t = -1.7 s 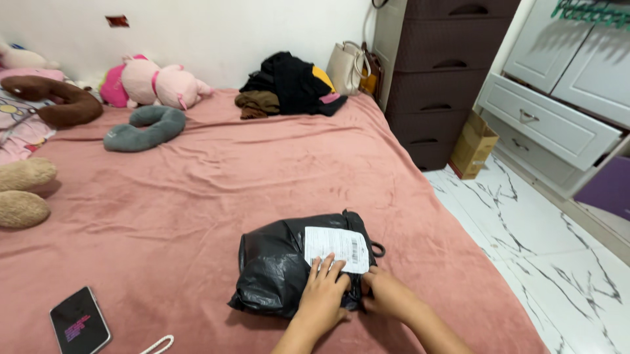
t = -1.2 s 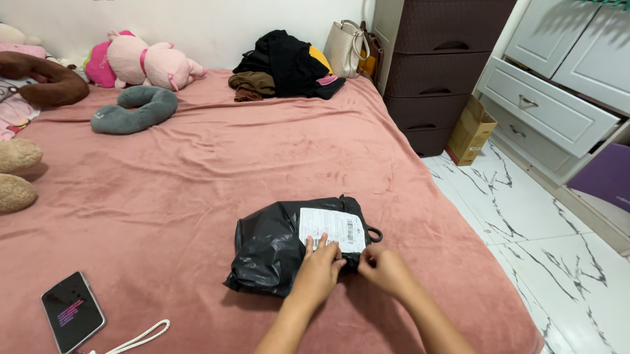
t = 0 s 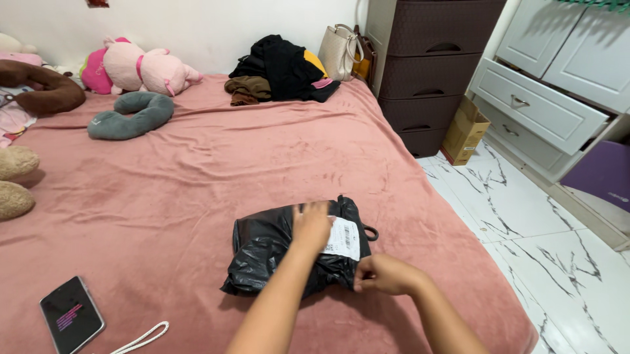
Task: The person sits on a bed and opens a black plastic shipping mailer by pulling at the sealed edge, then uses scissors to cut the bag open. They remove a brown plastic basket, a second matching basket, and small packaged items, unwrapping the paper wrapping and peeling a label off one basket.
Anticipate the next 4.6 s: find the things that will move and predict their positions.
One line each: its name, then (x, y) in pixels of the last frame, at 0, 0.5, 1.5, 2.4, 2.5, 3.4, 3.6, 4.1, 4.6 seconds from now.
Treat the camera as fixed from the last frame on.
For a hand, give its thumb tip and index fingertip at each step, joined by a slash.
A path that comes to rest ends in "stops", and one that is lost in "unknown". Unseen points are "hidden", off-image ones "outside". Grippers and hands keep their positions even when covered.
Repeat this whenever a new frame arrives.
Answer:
left hand: (336, 213)/(330, 200) (314, 202)/(312, 201) (349, 209)/(348, 204) (343, 197)/(341, 199) (341, 196)/(338, 197) (359, 206)/(362, 200) (369, 200)/(364, 199) (368, 201)/(365, 201) (366, 214)/(360, 210)
right hand: (360, 288)/(359, 287) (351, 186)/(348, 195) (376, 198)/(370, 199) (379, 197)/(375, 199) (389, 195)/(387, 199) (374, 204)/(380, 209) (378, 198)/(375, 199) (376, 199)/(377, 201) (384, 194)/(378, 197)

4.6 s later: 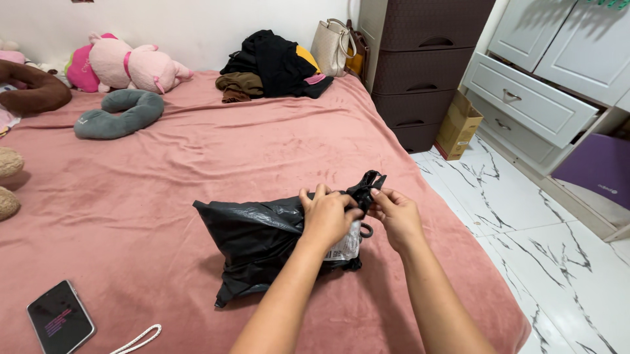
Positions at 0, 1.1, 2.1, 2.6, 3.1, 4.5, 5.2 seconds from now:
left hand: (358, 211)/(352, 206) (352, 210)/(350, 210) (355, 213)/(340, 208) (340, 202)/(333, 202) (340, 203)/(331, 201) (340, 202)/(332, 202) (339, 220)/(329, 210)
right hand: (376, 191)/(371, 193) (362, 206)/(359, 212) (358, 211)/(358, 219) (364, 215)/(364, 222) (365, 209)/(366, 217) (358, 238)/(355, 222) (374, 233)/(372, 229)

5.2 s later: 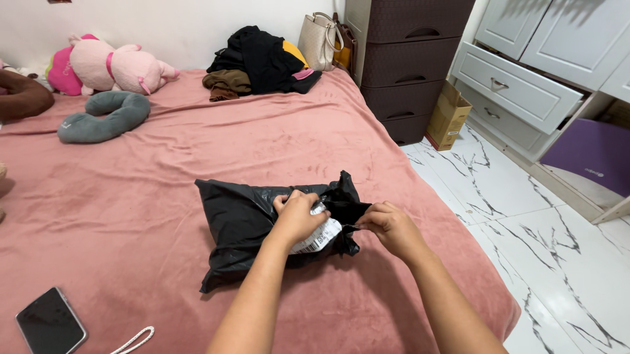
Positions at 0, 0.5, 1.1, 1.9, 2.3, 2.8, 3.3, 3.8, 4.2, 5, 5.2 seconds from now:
black plastic shipping mailer with white label: (274, 228) (280, 226) (292, 237) (289, 228) (288, 225) (287, 226) (288, 223) stops
left hand: (328, 216)/(319, 206) (314, 217)/(322, 205) (324, 232)/(339, 228) (314, 212)/(315, 215) (306, 202)/(306, 205) (333, 211)/(329, 210) (331, 244)/(324, 240) (348, 229)/(328, 224) (333, 216)/(327, 223) (317, 199)/(308, 199) (313, 205)/(304, 210)
right hand: (363, 226)/(361, 223) (371, 227)/(373, 225) (353, 253)/(353, 238) (341, 236)/(348, 230) (352, 235)/(357, 234) (331, 229)/(340, 226) (362, 204)/(359, 211) (331, 198)/(329, 205) (333, 247)/(338, 227) (352, 243)/(351, 237) (355, 245)/(353, 241)

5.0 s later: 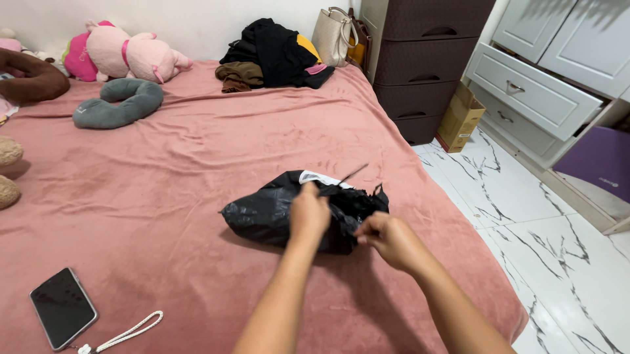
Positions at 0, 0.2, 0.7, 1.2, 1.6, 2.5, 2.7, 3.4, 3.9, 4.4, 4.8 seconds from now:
black plastic shipping mailer with white label: (300, 211) (301, 216) (299, 226) (297, 228) (301, 229) (305, 237) (301, 233) (305, 228) (321, 206) (334, 219) (319, 232)
bundle wrapped in black bubble wrap: hidden hidden hidden hidden hidden (349, 230) (349, 230) (343, 230) (371, 206) (402, 210) (387, 209)
left hand: (327, 194)/(318, 194) (323, 200)/(314, 204) (292, 215)/(283, 216) (355, 247)/(363, 225) (341, 201)/(339, 201) (312, 173)/(307, 169) (271, 186)/(261, 182) (258, 202)/(254, 205) (251, 194)/(254, 204) (255, 184)/(272, 186) (228, 199)/(236, 206)
right hand: (361, 239)/(360, 233) (364, 241)/(363, 237) (362, 267)/(367, 267) (360, 255)/(371, 245) (379, 230)/(385, 243) (372, 228)/(377, 228) (345, 237)/(344, 243) (331, 222)/(325, 226) (360, 210)/(363, 206) (374, 210)/(382, 172) (379, 226)/(392, 194)

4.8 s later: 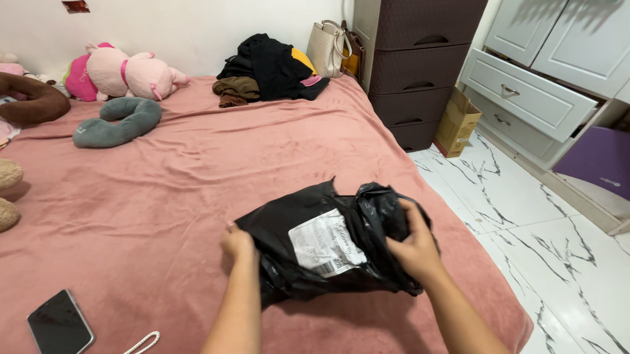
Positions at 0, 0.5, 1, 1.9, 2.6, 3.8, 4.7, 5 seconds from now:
black plastic shipping mailer with white label: (317, 244) (302, 226) (322, 205) (295, 169) (295, 169) (340, 187) (320, 237) (320, 237)
bundle wrapped in black bubble wrap: (382, 221) (393, 218) (415, 208) (339, 228) (357, 232) (384, 227) (308, 258) (308, 258)
left hand: (224, 214)/(233, 220) (299, 223)/(267, 195) (297, 231)/(295, 212) (256, 229)/(253, 229) (355, 181)/(353, 180) (312, 231)/(315, 221) (293, 239)/(288, 232) (297, 234)/(286, 232)
right hand: (377, 237)/(388, 204) (425, 206)/(447, 183) (469, 199)/(482, 180) (385, 226)/(390, 222) (392, 236)/(406, 238) (437, 232)/(427, 229) (361, 247)/(366, 250) (376, 232)/(374, 229)

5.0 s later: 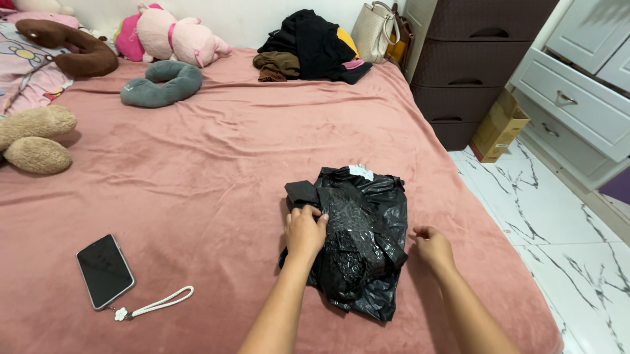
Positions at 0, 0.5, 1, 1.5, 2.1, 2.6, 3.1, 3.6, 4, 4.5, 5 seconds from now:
bundle wrapped in black bubble wrap: (343, 241) (343, 244) (337, 237) (335, 236) (338, 238) (341, 235) (345, 238) (352, 241) (360, 237) (350, 240) (338, 242)
scissors with dark gray handles: hidden hidden hidden (438, 238) (355, 212) (409, 208) (351, 194) (357, 192) (359, 194) (399, 240) (382, 229)
left hand: (329, 216)/(318, 213) (323, 216)/(314, 221) (357, 270)/(336, 248) (358, 228)/(350, 226) (326, 222)/(329, 217) (312, 223)/(310, 211) (334, 248)/(328, 236) (355, 260)/(350, 263) (341, 245)/(334, 232) (298, 202)/(299, 195) (337, 219)/(334, 218)
right hand: (409, 226)/(407, 223) (393, 222)/(387, 205) (394, 230)/(401, 222) (433, 244)/(431, 240) (359, 232)/(371, 207) (381, 225)/(398, 211) (347, 215)/(356, 191) (342, 212)/(354, 192) (341, 213)/(353, 193) (399, 259)/(401, 238) (382, 249)/(396, 230)

